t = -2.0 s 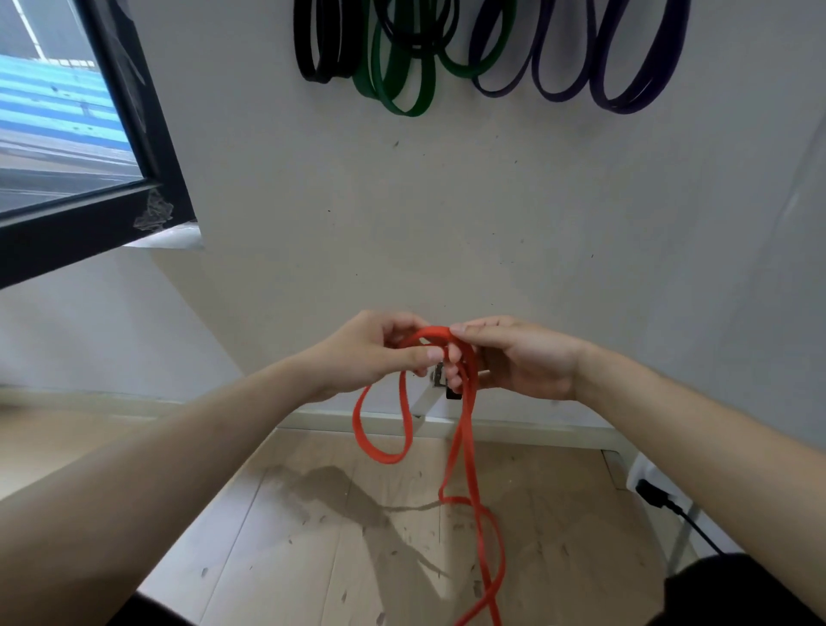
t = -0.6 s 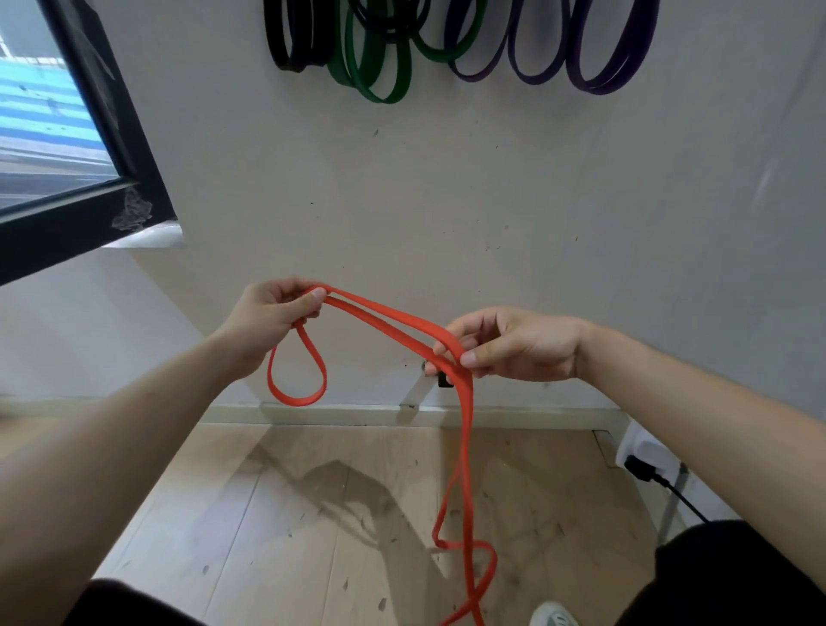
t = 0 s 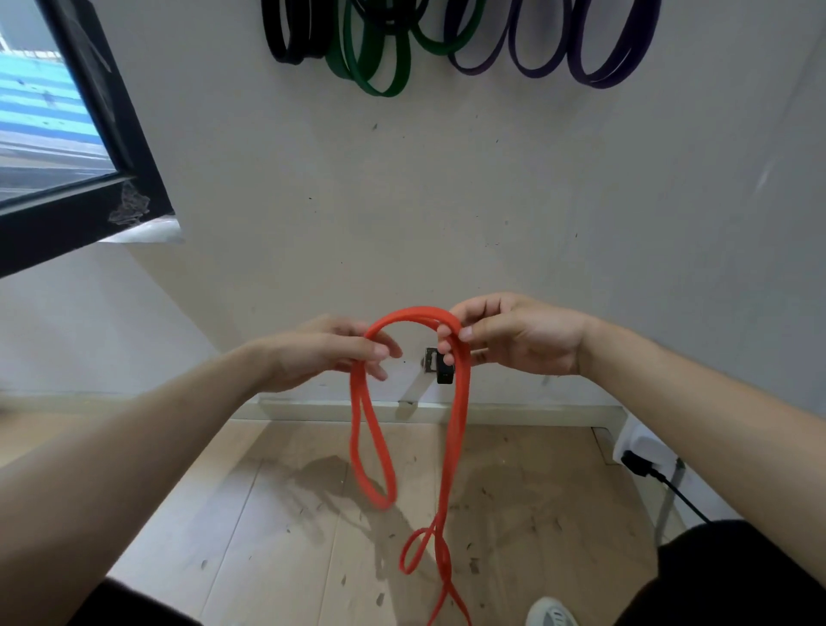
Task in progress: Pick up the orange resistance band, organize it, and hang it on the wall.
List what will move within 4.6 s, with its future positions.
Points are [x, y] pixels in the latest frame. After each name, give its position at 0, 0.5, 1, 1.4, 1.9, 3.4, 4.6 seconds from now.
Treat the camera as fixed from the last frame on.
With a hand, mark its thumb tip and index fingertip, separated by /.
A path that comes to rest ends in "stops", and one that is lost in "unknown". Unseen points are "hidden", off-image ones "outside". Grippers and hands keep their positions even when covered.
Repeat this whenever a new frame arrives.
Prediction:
orange resistance band: [441, 319] [444, 322] [424, 301] [435, 311] [410, 315] [421, 354] [435, 336]
left hand: [387, 356]/[401, 357] [414, 298]/[421, 296] [368, 306]/[367, 306] [425, 338]/[423, 328] [390, 304]/[392, 305] [421, 377]/[415, 372] [423, 353]/[421, 347]
right hand: [460, 339]/[441, 340] [454, 346]/[435, 344] [467, 346]/[442, 332] [459, 344]/[437, 332] [457, 377]/[445, 368] [458, 388]/[445, 380] [457, 345]/[451, 370]

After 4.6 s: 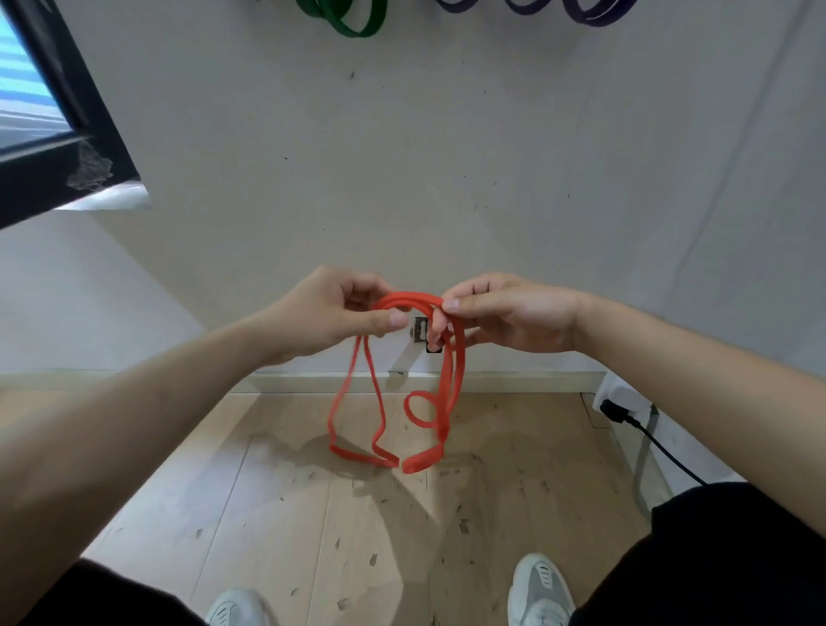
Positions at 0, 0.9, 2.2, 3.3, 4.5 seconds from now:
orange resistance band: [418, 301] [395, 242] [392, 277] [391, 272] [368, 265]
left hand: [405, 318]/[404, 313] [346, 237]/[347, 243] [361, 259]/[365, 261] [375, 270]/[381, 265] [346, 260]/[352, 261]
right hand: [441, 309]/[436, 335] [453, 330]/[450, 341] [455, 301]/[440, 336] [436, 348]/[433, 358] [454, 340]/[457, 325]

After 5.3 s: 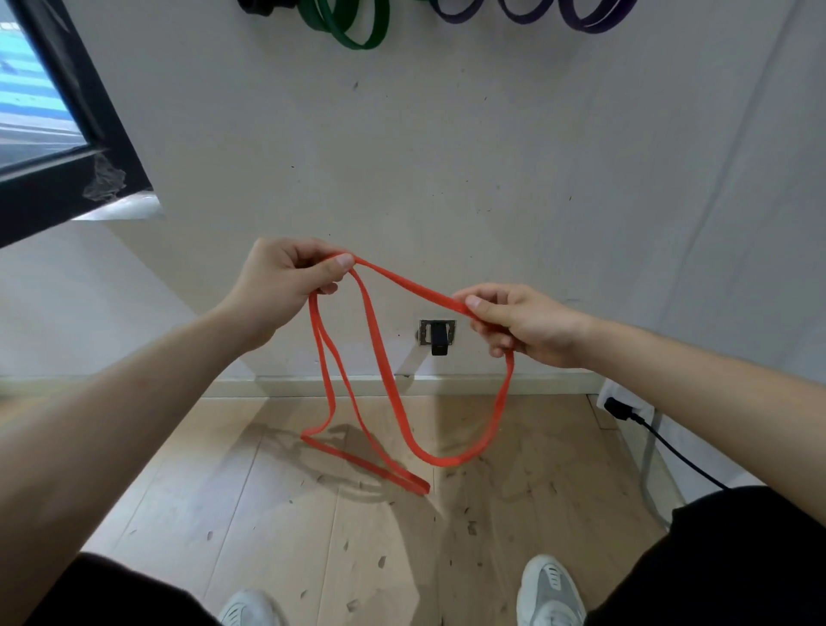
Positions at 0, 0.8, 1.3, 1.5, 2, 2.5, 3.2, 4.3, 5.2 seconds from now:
orange resistance band: [364, 267] [393, 273] [390, 288] [398, 268] [392, 295] [393, 302] [403, 356] [406, 275] [348, 339]
left hand: [346, 259]/[352, 258] [376, 261]/[379, 255] [362, 311]/[365, 312] [389, 299]/[398, 298] [376, 315]/[382, 314] [367, 303]/[378, 309] [445, 306]/[446, 299] [399, 272]/[396, 270] [362, 239]/[364, 219]
right hand: [466, 307]/[449, 309] [424, 341]/[419, 333] [456, 306]/[453, 290] [445, 308]/[442, 294] [460, 277]/[454, 293] [466, 289]/[478, 296] [449, 298]/[452, 295] [431, 303]/[422, 300] [427, 343]/[433, 334]

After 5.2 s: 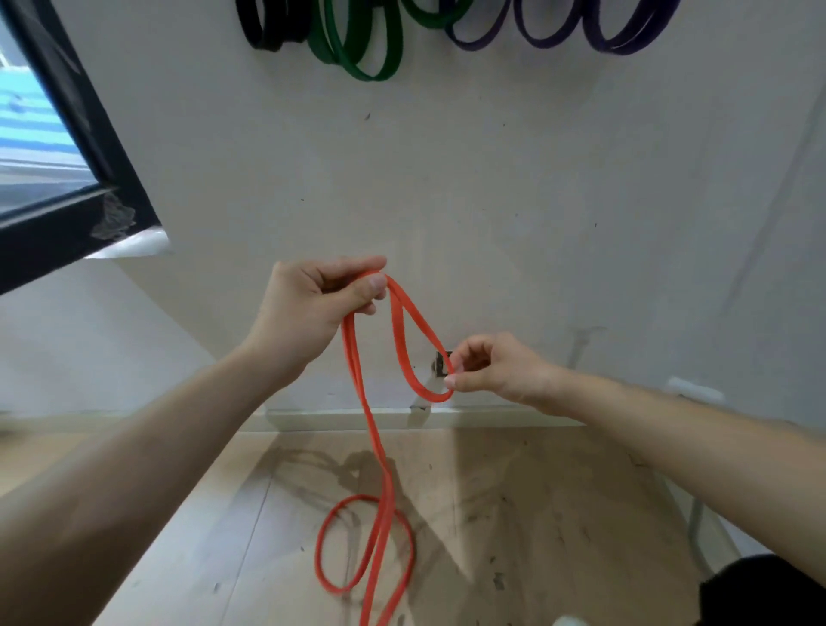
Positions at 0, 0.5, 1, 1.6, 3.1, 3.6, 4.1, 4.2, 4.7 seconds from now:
orange resistance band: [361, 387] [329, 375] [325, 387] [372, 405] [425, 275] [419, 282] [455, 261] [451, 248] [444, 295]
left hand: [376, 281]/[379, 259] [341, 280]/[348, 272] [339, 292]/[345, 285] [405, 318]/[414, 312] [401, 278]/[412, 272] [427, 292]/[427, 269] [424, 312]/[428, 293] [427, 290]/[432, 272] [439, 323]/[441, 306]
right hand: [448, 387]/[453, 377] [464, 321]/[460, 316] [492, 357]/[490, 345] [426, 343]/[425, 296] [554, 365]/[545, 365] [430, 293]/[427, 272] [494, 244]/[485, 240] [496, 259]/[489, 251] [464, 268]/[458, 263]

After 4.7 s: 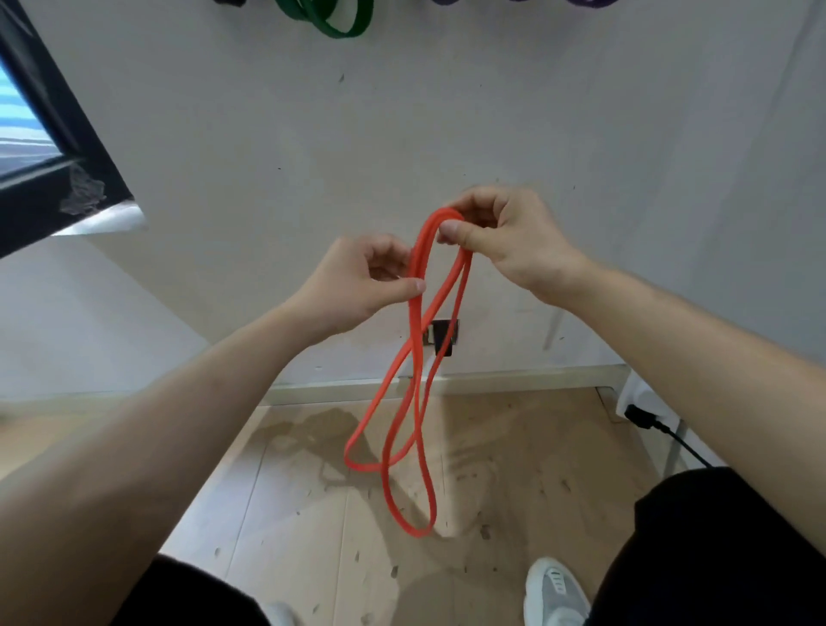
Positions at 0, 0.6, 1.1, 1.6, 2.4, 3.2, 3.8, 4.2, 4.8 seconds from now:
orange resistance band: [423, 258] [425, 258] [432, 292] [440, 284] [418, 293] [430, 252] [470, 140] outside outside
left hand: [419, 285]/[421, 269] [420, 271]/[414, 253] [470, 335]/[464, 309] [410, 334]/[411, 327] [419, 307]/[427, 293] [414, 268]/[421, 254] [454, 156]/[453, 138] outside outside
right hand: [442, 230]/[436, 225] [429, 264]/[417, 250] [463, 189]/[454, 173] [556, 172]/[553, 162] [418, 327]/[413, 285] [459, 318]/[452, 298] [483, 160]/[482, 130] outside outside

